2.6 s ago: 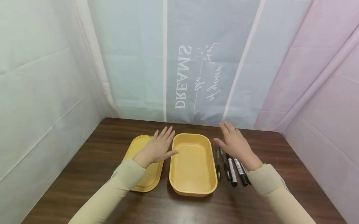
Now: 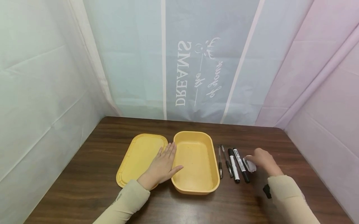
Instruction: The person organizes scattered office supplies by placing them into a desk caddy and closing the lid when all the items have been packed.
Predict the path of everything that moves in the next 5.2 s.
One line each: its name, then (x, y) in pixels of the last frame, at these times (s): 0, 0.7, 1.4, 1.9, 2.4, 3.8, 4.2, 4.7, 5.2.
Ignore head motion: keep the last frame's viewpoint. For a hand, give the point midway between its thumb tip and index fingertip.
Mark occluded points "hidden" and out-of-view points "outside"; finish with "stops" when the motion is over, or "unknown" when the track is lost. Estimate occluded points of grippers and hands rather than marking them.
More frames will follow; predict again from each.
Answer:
small white stapler: (250, 164) (252, 164) (252, 162) (248, 155) (242, 150) (197, 145) (193, 148) (188, 153) (186, 155)
right hand: (255, 162) (260, 159) (260, 159) (253, 154) (249, 148) (201, 142) (195, 144) (190, 147) (187, 149)

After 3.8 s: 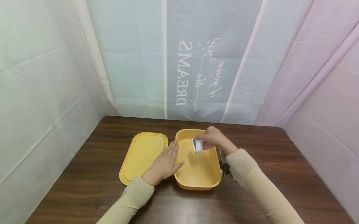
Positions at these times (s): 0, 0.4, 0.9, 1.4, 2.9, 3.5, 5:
small white stapler: (197, 146) (193, 148) (188, 153) stops
right hand: (201, 143) (195, 144) (190, 147) (188, 149) (205, 140) (231, 138) (245, 161)

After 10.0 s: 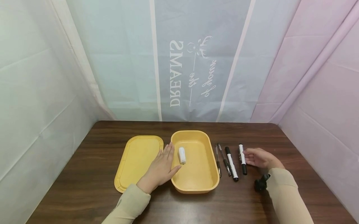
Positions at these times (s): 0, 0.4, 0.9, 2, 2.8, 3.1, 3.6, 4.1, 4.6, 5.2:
white marker with black cap: (243, 159) (242, 156) (232, 152) (214, 153) (199, 156) (194, 156) (193, 159) (193, 163) stops
right hand: (248, 154) (247, 151) (238, 146) (216, 148) (200, 151) (195, 151) (196, 152) (195, 155) stops

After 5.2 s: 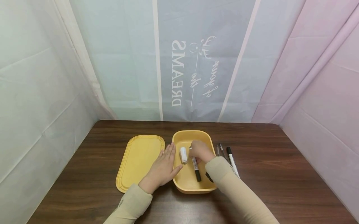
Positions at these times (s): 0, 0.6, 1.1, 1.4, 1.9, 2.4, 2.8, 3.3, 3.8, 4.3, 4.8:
right hand: (196, 156) (196, 155) (195, 153) (194, 152) (195, 146) (202, 138) (212, 137) (226, 142) (233, 151) (239, 155) (236, 158)

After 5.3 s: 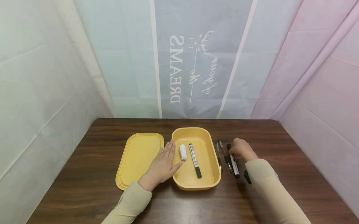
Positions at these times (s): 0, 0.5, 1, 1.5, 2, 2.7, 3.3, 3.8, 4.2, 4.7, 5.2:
white marker with black cap: (233, 161) (236, 156) (235, 157) (235, 156) (235, 156) (237, 159) (239, 158) (240, 157) (239, 156) (237, 148) (232, 142)
right hand: (237, 153) (236, 151) (236, 152) (236, 152) (236, 153) (237, 154) (239, 151) (242, 149) (242, 149) (238, 140) (231, 134)

